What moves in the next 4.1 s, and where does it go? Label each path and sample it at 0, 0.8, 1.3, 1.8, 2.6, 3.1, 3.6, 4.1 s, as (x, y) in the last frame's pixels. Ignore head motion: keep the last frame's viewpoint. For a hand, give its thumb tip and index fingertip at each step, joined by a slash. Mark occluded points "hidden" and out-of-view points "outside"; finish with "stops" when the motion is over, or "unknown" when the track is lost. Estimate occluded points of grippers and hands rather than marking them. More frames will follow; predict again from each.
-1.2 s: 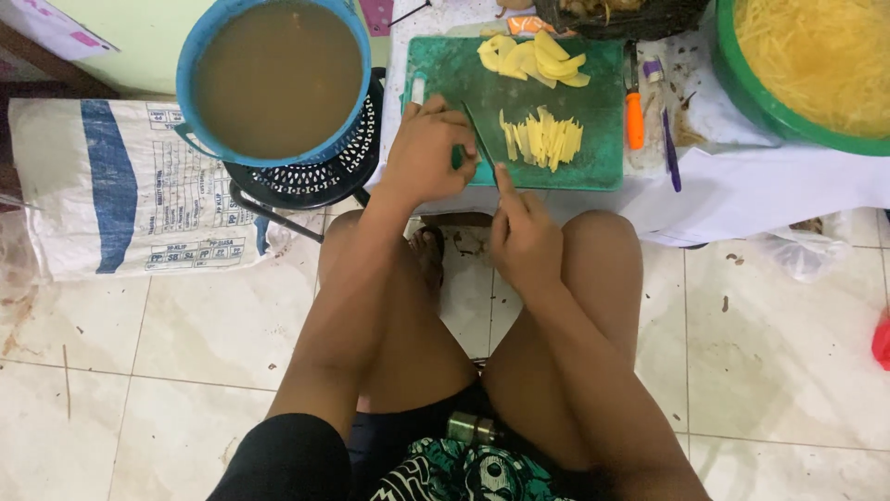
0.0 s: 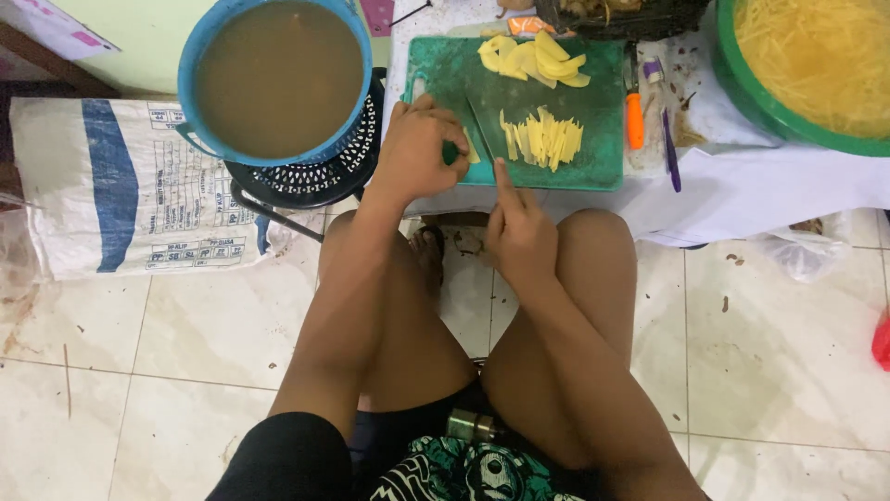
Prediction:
kitchen knife with dark blade: (489, 152) (481, 169) (475, 145) (473, 156) (490, 160) (472, 160) (478, 158) (470, 159)
right hand: (507, 203)/(499, 159) (501, 219)/(491, 175) (491, 197)/(488, 152) (493, 207)/(486, 165) (505, 211)/(497, 172) (488, 212)/(483, 169) (494, 208)/(489, 166) (485, 211)/(478, 168)

